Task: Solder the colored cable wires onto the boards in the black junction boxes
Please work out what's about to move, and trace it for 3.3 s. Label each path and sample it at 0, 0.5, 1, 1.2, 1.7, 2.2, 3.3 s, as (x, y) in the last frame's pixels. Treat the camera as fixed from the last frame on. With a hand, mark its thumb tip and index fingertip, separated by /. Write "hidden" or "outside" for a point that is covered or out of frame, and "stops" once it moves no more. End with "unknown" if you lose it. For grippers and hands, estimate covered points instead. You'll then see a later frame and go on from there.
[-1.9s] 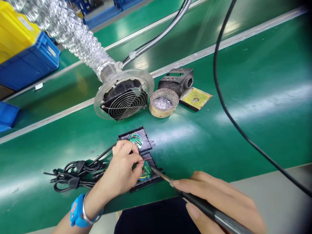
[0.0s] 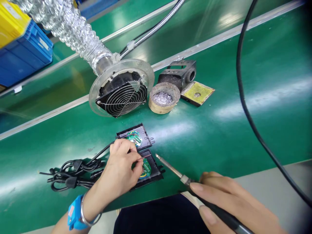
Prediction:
soldering iron: (207, 200) (170, 180) (175, 185) (175, 182) (206, 203) (197, 201) (207, 209)
right hand: (201, 201)/(187, 187) (157, 166)/(147, 162) (162, 172)/(156, 163) (160, 167)/(153, 160) (190, 191)/(176, 176) (184, 190)/(168, 181) (201, 201)/(185, 189)

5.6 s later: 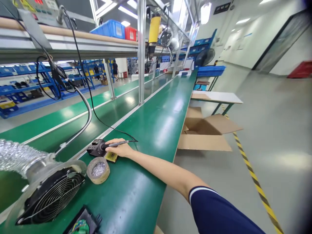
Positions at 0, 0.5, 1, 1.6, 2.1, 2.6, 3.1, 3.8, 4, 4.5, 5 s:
soldering iron: (115, 144) (111, 148) (122, 159) stops
bundled black cable: hidden hidden hidden hidden hidden outside (154, 199) (142, 195) (144, 199) (142, 202) (142, 202)
right hand: (105, 149)/(106, 145) (102, 153)/(104, 147) (111, 163)/(111, 153) (104, 226)/(102, 218) outside outside outside/(128, 231) outside outside outside outside

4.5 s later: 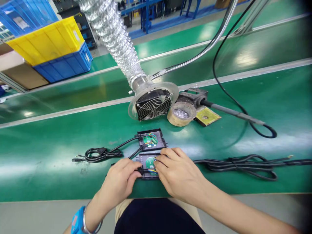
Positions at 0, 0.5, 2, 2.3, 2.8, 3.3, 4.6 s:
black junction box with circuit board: (150, 166) (147, 164) (150, 157) (153, 166) stops
bundled black cable: (100, 154) (100, 154) (89, 151) (277, 125) (244, 155) (245, 151) (233, 150)
left hand: (138, 171)/(142, 166) (132, 164)/(137, 161) (124, 174)/(129, 171) (145, 154)/(145, 137) (155, 152)/(156, 133) (154, 152)/(159, 140) (135, 150)/(135, 147)
right hand: (157, 167)/(154, 167) (146, 164)/(142, 161) (88, 154)/(89, 153) (262, 129)/(256, 128) (173, 141)/(168, 137) (172, 138)/(165, 141) (143, 147)/(141, 146)

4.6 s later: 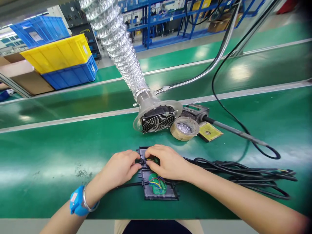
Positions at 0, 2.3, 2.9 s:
black junction box with circuit board: (159, 185) (159, 185) (140, 188)
black junction box with circuit board: (151, 158) (150, 155) (136, 157)
bundled black cable: (253, 185) (253, 185) (209, 184)
bundled black cable: (239, 170) (239, 170) (199, 170)
left hand: (139, 165)/(140, 161) (137, 176)/(139, 150) (109, 174)/(109, 170)
right hand: (148, 161)/(146, 160) (177, 168)/(169, 150) (206, 184)/(204, 177)

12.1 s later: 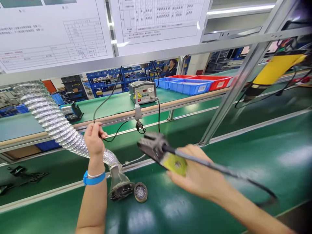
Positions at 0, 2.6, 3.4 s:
soldering iron: (205, 163) (126, 96) (126, 96)
soldering iron stand with yellow sponge: (161, 151) (122, 103) (122, 103)
tape roll dish of solder scraps: (140, 192) (103, 110) (121, 103)
right hand: (173, 169)/(175, 164) (105, 112)/(105, 108) (127, 178)/(130, 179)

